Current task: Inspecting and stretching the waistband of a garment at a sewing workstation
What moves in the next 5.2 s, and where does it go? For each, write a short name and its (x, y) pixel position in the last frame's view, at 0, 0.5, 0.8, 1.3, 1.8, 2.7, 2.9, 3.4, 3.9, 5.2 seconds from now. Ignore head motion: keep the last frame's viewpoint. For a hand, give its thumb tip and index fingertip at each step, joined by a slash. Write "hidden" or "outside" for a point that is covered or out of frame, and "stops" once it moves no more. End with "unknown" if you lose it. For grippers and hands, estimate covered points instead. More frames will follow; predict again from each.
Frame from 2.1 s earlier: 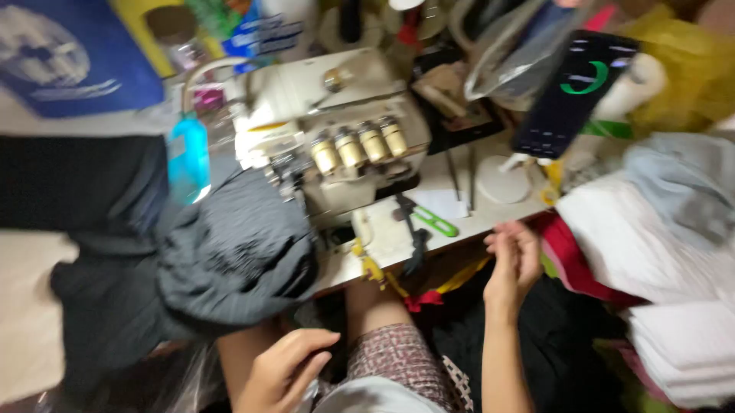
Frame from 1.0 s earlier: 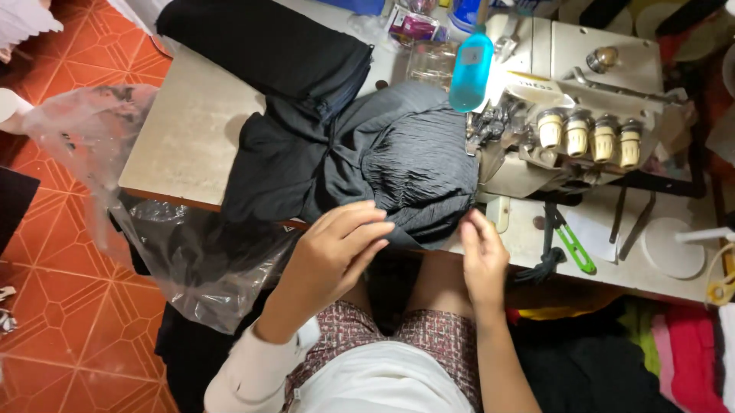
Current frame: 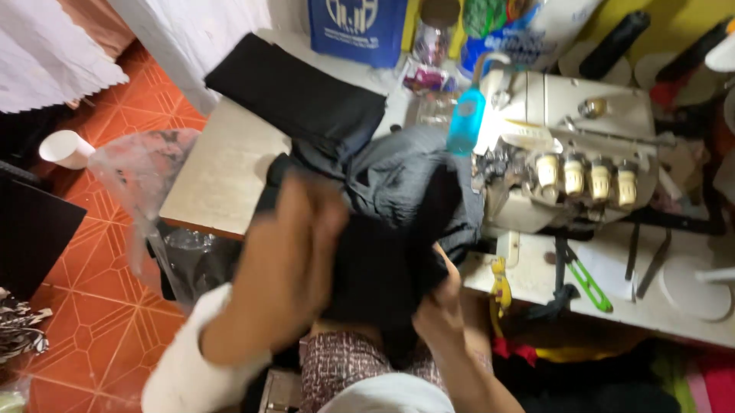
black fabric waistband piece: (379, 264) (430, 335) (434, 320) (458, 323) (434, 321) (503, 288) (443, 349) (429, 309) (423, 313) (415, 310)
white elastic loop: hidden hidden hidden hidden hidden (401, 353) (468, 289) (438, 316) stops
left hand: (332, 218)/(326, 196) (399, 270)/(405, 284) (413, 275)/(415, 293) (361, 287)/(386, 299) (418, 315)/(427, 286) (498, 267)/(528, 269) (445, 315)/(459, 354) (430, 318)/(427, 311) (433, 303)/(432, 304) (434, 306)/(422, 301)
right hand: (402, 268)/(413, 249) (472, 362)/(470, 351) (467, 319)/(432, 304) (502, 327)/(479, 306) (491, 335)/(460, 336) (443, 383)/(435, 385) (493, 328)/(490, 294) (509, 344)/(511, 321) (478, 349)/(431, 316) (453, 316)/(446, 314)

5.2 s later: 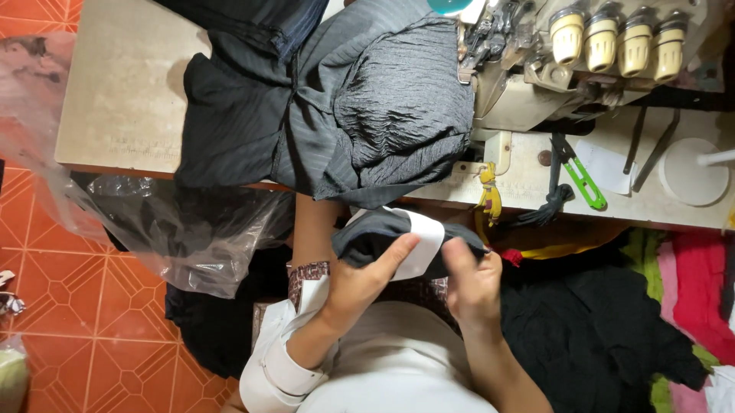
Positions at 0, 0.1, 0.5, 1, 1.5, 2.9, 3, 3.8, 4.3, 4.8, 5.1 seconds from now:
dark gray crinkled garment: (350, 103) (350, 103) (350, 103) (350, 103) (350, 103) (350, 103) (350, 103) (387, 135) (374, 146) (395, 165) (387, 168)
black fabric waistband piece: (396, 241) (395, 241) (414, 235) (414, 230) (408, 243) (443, 281) (439, 286) hidden hidden hidden hidden
white elastic loop: (420, 241) (419, 241) (440, 224) (417, 196) (411, 211) hidden hidden (361, 124) (356, 125) (333, 59) (336, 35)
left hand: (419, 233)/(403, 229) (416, 232)/(401, 230) (370, 235)/(369, 234) (413, 323)/(443, 260) (373, 322)/(423, 266) (411, 279)/(416, 261) (410, 286)/(416, 267) (470, 35)/(460, 22) (448, 54)/(425, 50) (465, 61)/(466, 31) (456, 85)/(451, 51)
right hand: (440, 238)/(432, 237) (426, 245)/(430, 238) (449, 220)/(458, 212) (436, 265)/(425, 275) (437, 270)/(440, 289) (477, 285)/(473, 272) (475, 281)/(471, 274) (461, 152)/(462, 154) (436, 171)/(438, 163) (441, 183)/(456, 170) (461, 159)/(464, 156)

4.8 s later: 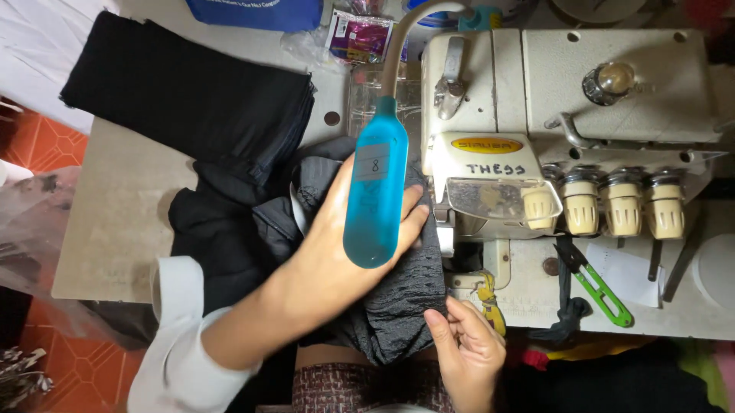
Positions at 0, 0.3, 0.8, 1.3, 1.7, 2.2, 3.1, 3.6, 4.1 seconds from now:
dark gray crinkled garment: (379, 298) (364, 297) (354, 272) (349, 256) (318, 249) (321, 227) (321, 291) (348, 278) (345, 280)
white elastic loop: (299, 212) (304, 183) (322, 252) hidden hidden hidden (331, 229) (324, 223) (325, 221)
left hand: (429, 228)/(425, 200) (425, 247)/(417, 207) (416, 231)/(428, 170) (382, 219)/(367, 136) (200, 275)/(200, 279) (304, 312)/(280, 272) outside (314, 392)/(322, 372) (364, 408)/(340, 375)
right hand: (431, 316)/(446, 299) (450, 292)/(455, 284) (440, 269)/(443, 298) (441, 238)/(455, 287) (403, 322)/(399, 328) (458, 380)/(438, 386) (381, 336)/(355, 328) (393, 355)/(390, 340) (371, 383)/(370, 358)

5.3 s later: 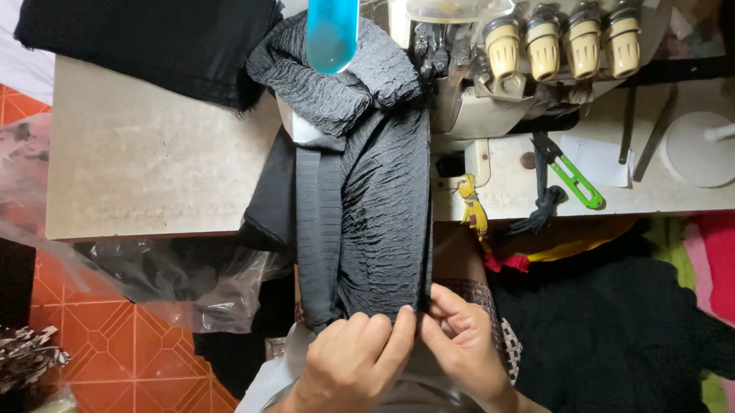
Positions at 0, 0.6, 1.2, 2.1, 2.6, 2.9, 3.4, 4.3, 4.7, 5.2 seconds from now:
dark gray crinkled garment: (362, 184) (386, 211) (350, 143) (340, 152) (340, 169) (329, 162) (340, 166) (352, 171) stops
white elastic loop: (304, 128) (281, 114) (273, 87) (337, 221) (378, 242) (371, 233) (389, 244) (318, 232) (318, 232) (294, 199)
left hand: (406, 333)/(410, 309) (402, 147)/(382, 124) (393, 233)/(395, 210) (363, 311)/(370, 289) (367, 278)/(346, 270) (341, 300)/(339, 307) (355, 250)/(367, 216) (400, 284)/(403, 273) (399, 295)/(404, 278) (298, 238)/(296, 238)
right hand: (413, 314)/(398, 291) (447, 298)/(443, 265) (397, 256)/(399, 269) (434, 181)/(382, 174) (415, 218)/(395, 200) (387, 259)/(370, 238) (392, 274)/(375, 253) (400, 283)/(394, 289) (403, 290)/(404, 299) (404, 229)/(411, 223)

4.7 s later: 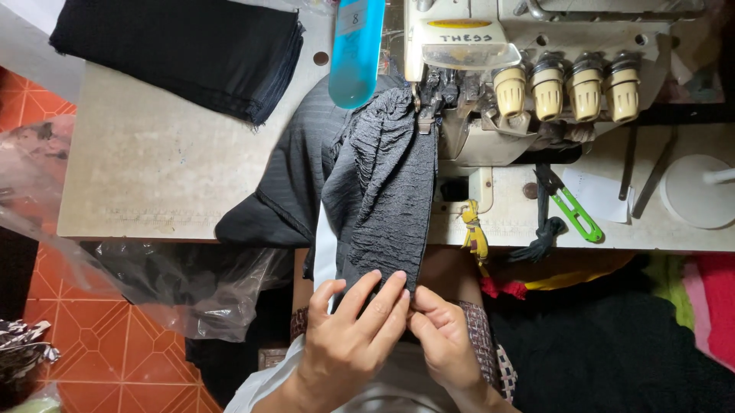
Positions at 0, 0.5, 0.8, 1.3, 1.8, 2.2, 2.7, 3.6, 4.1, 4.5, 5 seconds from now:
dark gray crinkled garment: (362, 189) (357, 190) (351, 188) (349, 176) (341, 159) (326, 150) (341, 172) (348, 170) (346, 172) (331, 189) (320, 198)
white elastic loop: (325, 247) (304, 213) (309, 228) (324, 245) (315, 216) (313, 204) (333, 134) (327, 139) (333, 142) (328, 158) (325, 185)
left hand: (401, 314)/(406, 298) (308, 252)/(306, 252) (365, 294)/(365, 284) (410, 274)/(409, 282) (430, 197)/(424, 211) (413, 168)/(417, 173) (245, 48)/(237, 22) (350, 218)/(346, 216) (346, 260)/(338, 254) (327, 344)/(304, 367) (336, 348)/(300, 358)
right hand: (404, 309)/(404, 318) (408, 248)/(414, 243) (395, 296)/(405, 319) (397, 305)/(414, 322) (413, 251)/(417, 268) (426, 222)/(426, 220) (412, 233)/(405, 214) (430, 237)/(428, 222) (425, 236)/(424, 223) (422, 274)/(401, 243) (396, 265)/(391, 296)

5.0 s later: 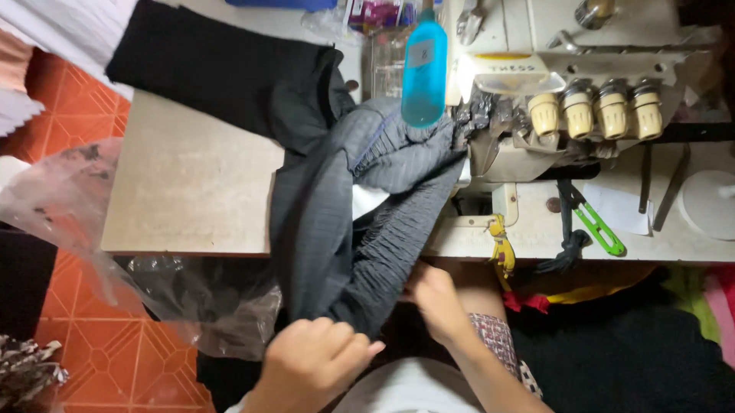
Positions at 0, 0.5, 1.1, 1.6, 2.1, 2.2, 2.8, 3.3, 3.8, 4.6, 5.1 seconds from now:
dark gray crinkled garment: (362, 212) (383, 228) (361, 200) (381, 199) (379, 176) (386, 197) (374, 202) (371, 205) (380, 219) (387, 216) (393, 216)
white elastic loop: (366, 201) (380, 209) (372, 208) (362, 207) (401, 238) (375, 272) (404, 296) (402, 324) hidden hidden hidden
left hand: (387, 351)/(352, 362) (513, 361)/(510, 361) (237, 182)/(235, 173) (357, 200)/(353, 193) (382, 189)/(425, 239) (364, 235)/(399, 259) (428, 355)/(385, 348) (403, 245)/(428, 243) (417, 381)/(386, 374) (411, 337)/(421, 325) (441, 347)/(442, 332)
right hand: (431, 276)/(427, 306) (442, 319)/(430, 308) (414, 263)/(419, 282) (424, 279)/(446, 303) (477, 244)/(417, 242) (472, 257)/(421, 244) (405, 317)/(413, 331) (394, 333)/(388, 316) (394, 339)/(398, 330) (424, 332)/(423, 321) (438, 344)/(427, 335)

